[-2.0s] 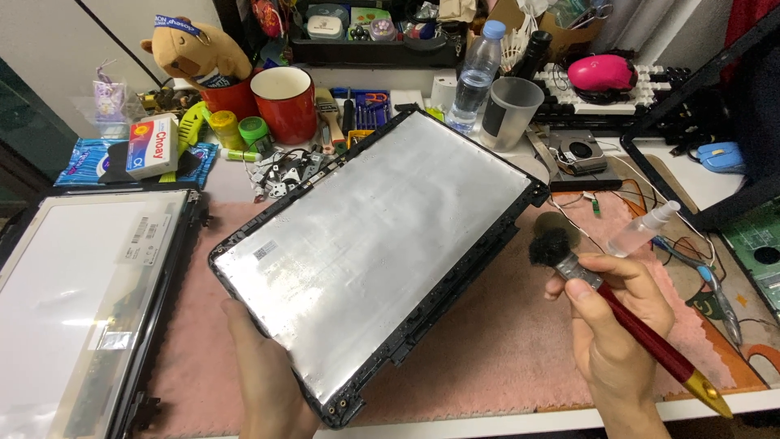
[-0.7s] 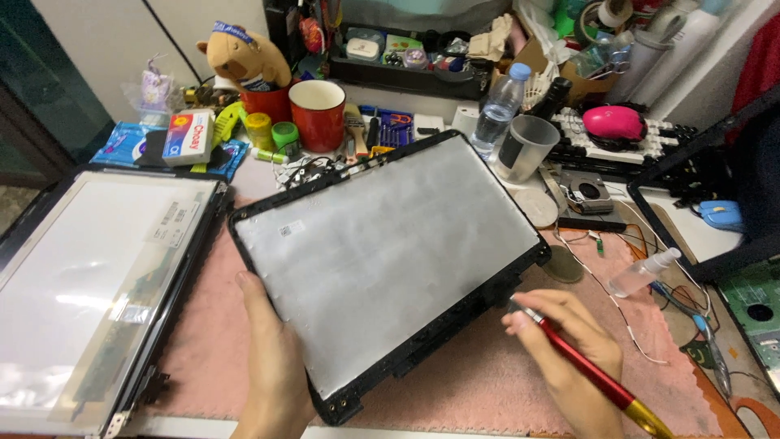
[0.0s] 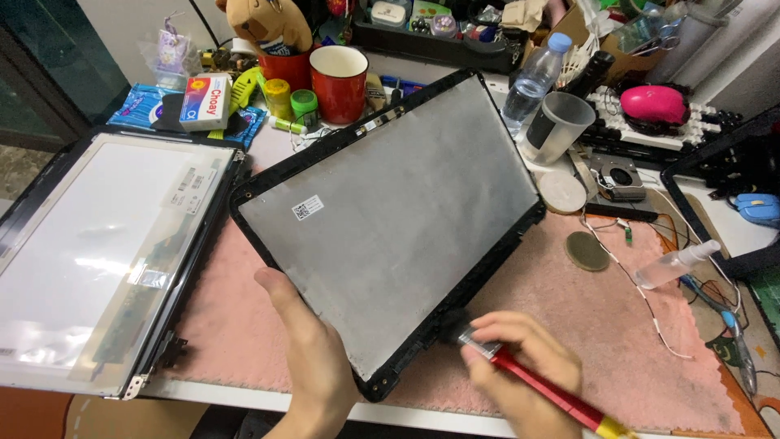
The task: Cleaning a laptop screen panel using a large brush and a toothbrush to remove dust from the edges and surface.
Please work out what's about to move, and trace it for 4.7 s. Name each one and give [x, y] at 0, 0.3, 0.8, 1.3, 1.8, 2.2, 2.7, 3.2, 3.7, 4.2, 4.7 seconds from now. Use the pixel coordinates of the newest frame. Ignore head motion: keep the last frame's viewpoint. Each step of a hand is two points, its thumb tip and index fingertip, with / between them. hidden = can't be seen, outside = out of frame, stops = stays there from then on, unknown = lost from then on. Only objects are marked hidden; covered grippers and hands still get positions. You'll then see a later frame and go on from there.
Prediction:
black laptop lid cover with silver foil lining: [390, 229] [385, 224] [372, 227] [389, 217] [395, 233] [394, 235] [388, 231] [381, 230] [385, 235] [387, 230] [415, 203]
large brush with red and yellow handle: [536, 384] [525, 391] [519, 390] [551, 338] [525, 335] [554, 317] [594, 262] [590, 269] [585, 282] [577, 313] [513, 425]
left hand: [257, 277]/[326, 235] [260, 303]/[318, 247] [245, 307]/[313, 247] [257, 317]/[339, 251] [262, 297]/[316, 253] [262, 293]/[308, 250] [286, 281]/[320, 247] [270, 276]/[313, 235] [283, 268]/[322, 228] [289, 259]/[306, 220] [281, 291]/[324, 233]
right hand: [474, 342]/[483, 333] [462, 351]/[469, 348] [448, 349]/[450, 349] [452, 329]/[458, 327] [452, 321]/[454, 320] [469, 307]/[471, 311] [493, 301]/[493, 308] [518, 262]/[522, 265] [524, 276]/[527, 279] [520, 290]/[521, 293] [444, 355]/[444, 362]

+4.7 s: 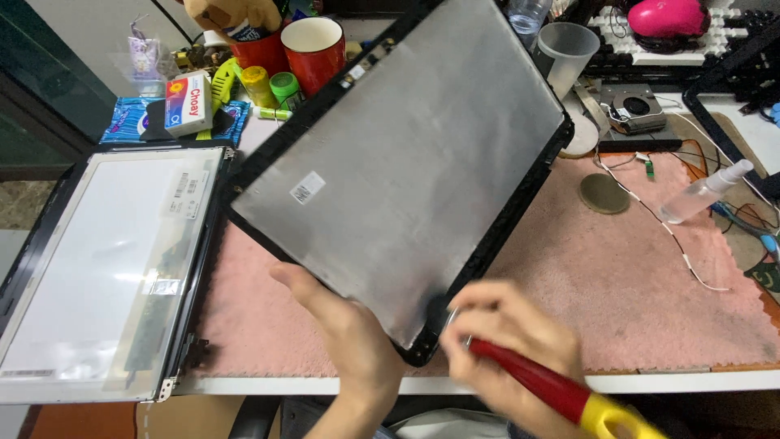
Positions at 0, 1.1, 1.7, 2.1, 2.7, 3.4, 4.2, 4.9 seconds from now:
black laptop lid cover with silver foil lining: [408, 168] [379, 170] [364, 181] [371, 183] [363, 179] [365, 172] [362, 174] [385, 163]
large brush with red and yellow handle: [536, 380] [571, 253] [579, 342] [597, 327] [587, 279] [590, 263] [518, 402] [525, 388]
left hand: [280, 278]/[322, 214] [278, 316]/[296, 250] [251, 313]/[278, 231] [252, 305]/[276, 235] [261, 311]/[283, 231] [284, 334]/[271, 288] [266, 295]/[290, 229] [278, 303]/[293, 245]
right hand: [458, 319]/[459, 327] [480, 280]/[485, 288] [477, 313]/[479, 303] [485, 302]/[482, 297] [487, 277]/[487, 278] [477, 277]/[478, 275] [448, 342]/[441, 342] [439, 352]/[441, 347]

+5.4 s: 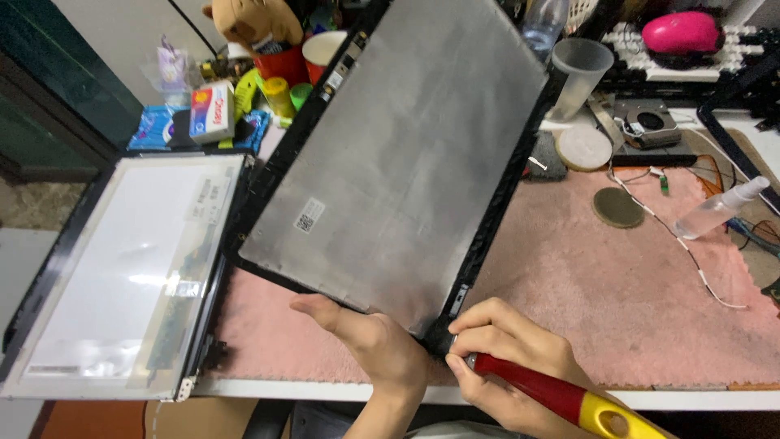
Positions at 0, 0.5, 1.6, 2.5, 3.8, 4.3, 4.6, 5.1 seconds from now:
black laptop lid cover with silver foil lining: [400, 165] [402, 174] [422, 176] [404, 227] [397, 248] [406, 254] [406, 254] [412, 248]
large brush with red and yellow handle: [546, 390] [573, 372] [607, 289] [631, 320] [643, 306] [602, 313] [644, 314] [709, 303]
left hand: [296, 310]/[327, 243] [293, 295]/[327, 225] [314, 266]/[339, 207] [295, 240]/[301, 221] [345, 288]/[337, 290] [344, 286]/[332, 301] [347, 284]/[336, 292] [351, 281]/[349, 280]
right hand: [456, 359]/[457, 362] [470, 343]/[473, 342] [517, 273]/[518, 279] [561, 293]/[561, 298] [563, 286]/[566, 289] [552, 291]/[550, 300] [573, 290]/[570, 295] [628, 283]/[632, 251]

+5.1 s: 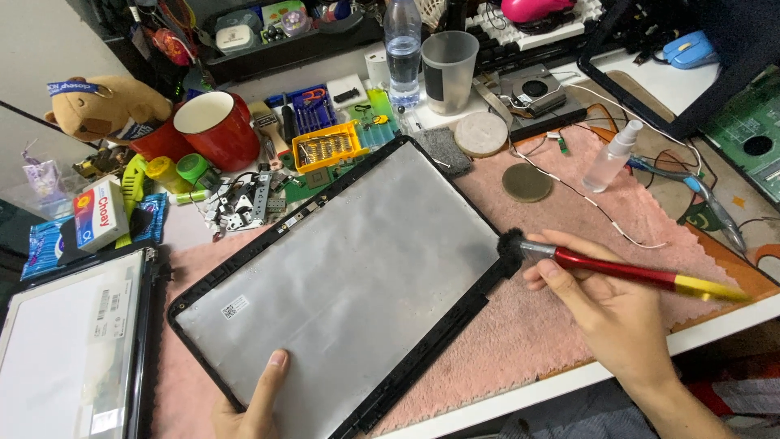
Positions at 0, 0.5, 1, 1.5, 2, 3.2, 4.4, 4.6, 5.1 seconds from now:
large brush with red and yellow handle: [619, 270] [592, 309] [572, 330] [572, 335] [568, 342] [553, 357] [573, 338] [581, 338] [578, 350]
left hand: [282, 353]/[285, 349] [284, 354]/[284, 356] [284, 354]/[286, 356] [284, 354]/[285, 357] [284, 354]/[284, 359] [286, 357]/[286, 375] [283, 357]/[284, 371] [284, 355]/[283, 374] [286, 349]/[278, 370]
right hand: [544, 270]/[541, 235] [513, 289]/[526, 272] [501, 305]/[511, 299] [499, 304]/[517, 302] [493, 307]/[506, 303] [489, 318]/[508, 319] [496, 305]/[514, 310] [501, 302]/[521, 307] [495, 314]/[514, 319]

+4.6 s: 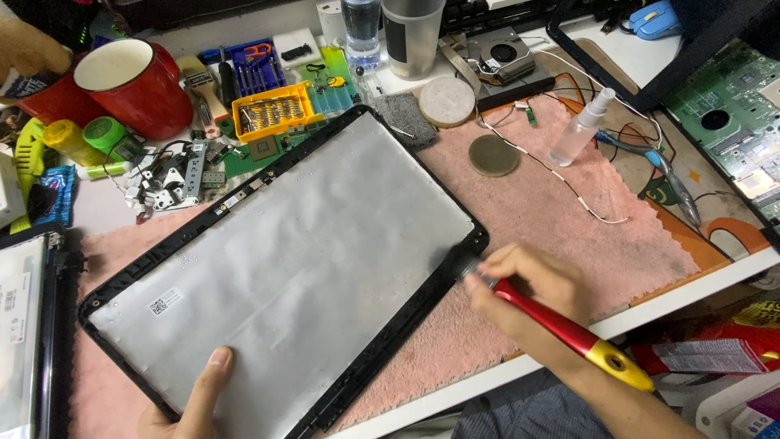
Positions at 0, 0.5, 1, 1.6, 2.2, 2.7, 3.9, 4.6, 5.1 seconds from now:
black laptop lid cover with silver foil lining: [288, 278] [295, 280] [291, 280] [303, 280] [306, 279] [296, 279] [299, 278] [304, 277] [297, 284]
large brush with red and yellow handle: [548, 320] [546, 332] [555, 321] [536, 313] [555, 288] [569, 275] [536, 262] [577, 203] [514, 230]
left hand: [228, 352]/[227, 372] [230, 345]/[221, 367] [229, 346]/[222, 350] [227, 344]/[228, 353] [229, 344]/[231, 353] [231, 345]/[227, 362] [235, 342]/[233, 360] [231, 341]/[231, 343] [233, 341]/[236, 343]
right hand: [467, 284]/[487, 289] [460, 297]/[480, 301] [465, 281]/[481, 286] [463, 279]/[473, 281] [481, 261]/[493, 262] [491, 251]/[503, 255] [475, 243]/[501, 252] [508, 216]/[503, 192] [478, 244]/[465, 239]

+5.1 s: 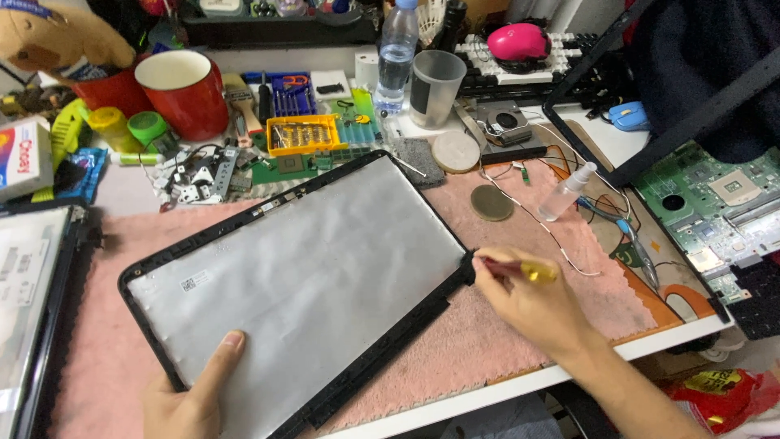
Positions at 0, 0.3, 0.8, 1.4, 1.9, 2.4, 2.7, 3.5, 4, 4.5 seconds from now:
black laptop lid cover with silver foil lining: [300, 293] [301, 293] [311, 293] [316, 292] [332, 317] [328, 310] stops
large brush with red and yellow handle: [506, 268] [497, 280] [525, 240] [529, 242] [611, 250] [574, 256] [564, 259] [565, 215] [454, 177] [451, 186]
left hand: [236, 336]/[235, 340] [238, 335]/[239, 340] [237, 335]/[244, 334] [235, 337]/[242, 332] [192, 320]/[222, 319] [142, 295]/[125, 276] [170, 309]/[173, 288] [410, 374]/[398, 235] [429, 295]/[378, 206] [429, 256]/[378, 211]
right hand: [473, 277]/[462, 271] [471, 271]/[461, 279] [471, 263]/[463, 255] [475, 258]/[469, 259] [552, 243]/[543, 237] [538, 246]/[526, 245] [522, 248]/[509, 246] [499, 218]/[489, 214] [433, 195]/[447, 213] [432, 205]/[454, 232]

